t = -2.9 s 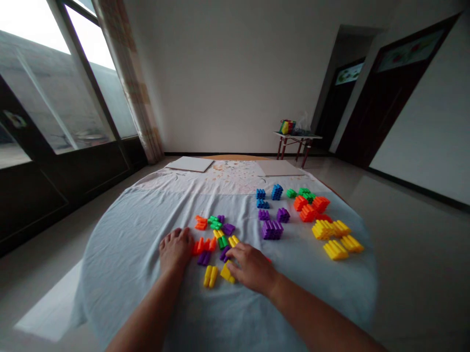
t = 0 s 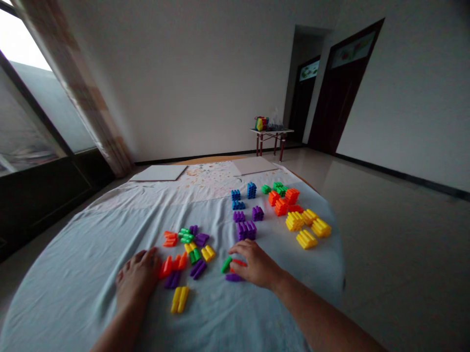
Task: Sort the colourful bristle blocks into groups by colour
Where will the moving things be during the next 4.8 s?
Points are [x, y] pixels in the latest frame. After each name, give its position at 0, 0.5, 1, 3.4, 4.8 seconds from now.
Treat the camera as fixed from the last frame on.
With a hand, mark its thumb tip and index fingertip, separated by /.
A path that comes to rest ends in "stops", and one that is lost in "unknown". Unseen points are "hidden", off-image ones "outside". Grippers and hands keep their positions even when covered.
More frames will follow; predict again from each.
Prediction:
single green peg block: [226, 264] [204, 285] stops
orange bristle block: [238, 265] [228, 267] [216, 268] [270, 227] [291, 195]
single purple peg block: [234, 278] [229, 275] [224, 269] [226, 273] [226, 273]
right hand: [233, 267]/[228, 256] [227, 283]/[218, 257] [222, 279]/[216, 260] [276, 237]/[264, 219] [292, 202]/[288, 202]

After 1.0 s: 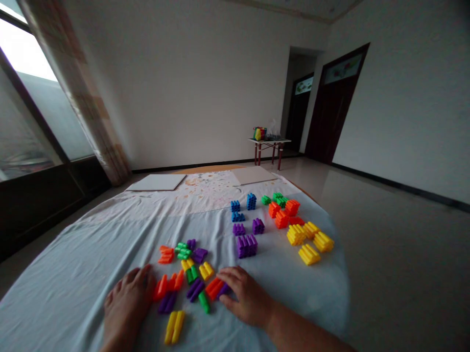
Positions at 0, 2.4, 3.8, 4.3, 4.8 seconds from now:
orange bristle block: [214, 287] [270, 244] [293, 207] stops
right hand: [221, 301]/[215, 278] [279, 253]/[266, 233] [293, 214]/[289, 214] [294, 220]/[297, 217] [293, 214]/[296, 216]

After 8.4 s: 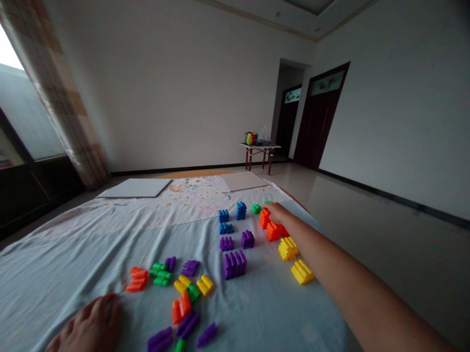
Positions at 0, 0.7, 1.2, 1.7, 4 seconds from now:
orange bristle block: [181, 308] [181, 308] [181, 311] [199, 305] [272, 224]
right hand: [269, 216]/[261, 210] [225, 268]/[215, 263] [188, 316]/[180, 298] [206, 326]/[200, 296] [270, 229]/[265, 218]

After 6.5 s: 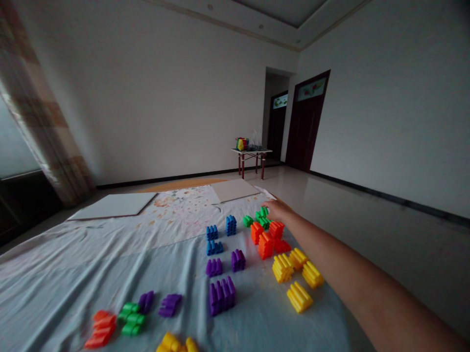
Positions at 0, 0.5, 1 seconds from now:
right hand: [267, 215]/[261, 209] [258, 217]/[258, 214] [246, 214]/[235, 212]

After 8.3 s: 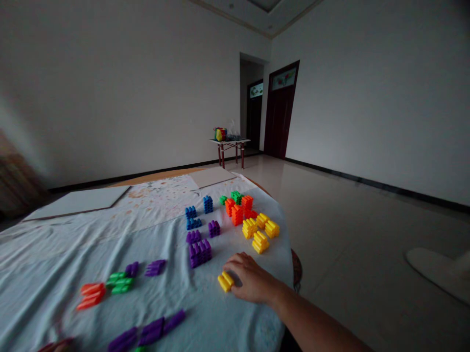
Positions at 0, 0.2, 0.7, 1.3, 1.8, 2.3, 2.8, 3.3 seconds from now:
small yellow bristle block: [225, 282] [227, 282] [221, 289] [224, 282] [249, 253] [250, 253] [249, 257] [249, 257]
right hand: [234, 290]/[222, 273] [232, 290]/[218, 280] [233, 293]/[218, 280] [233, 288]/[217, 275] [253, 257]/[239, 252] [255, 256]/[242, 253] [214, 284]/[210, 281] outside

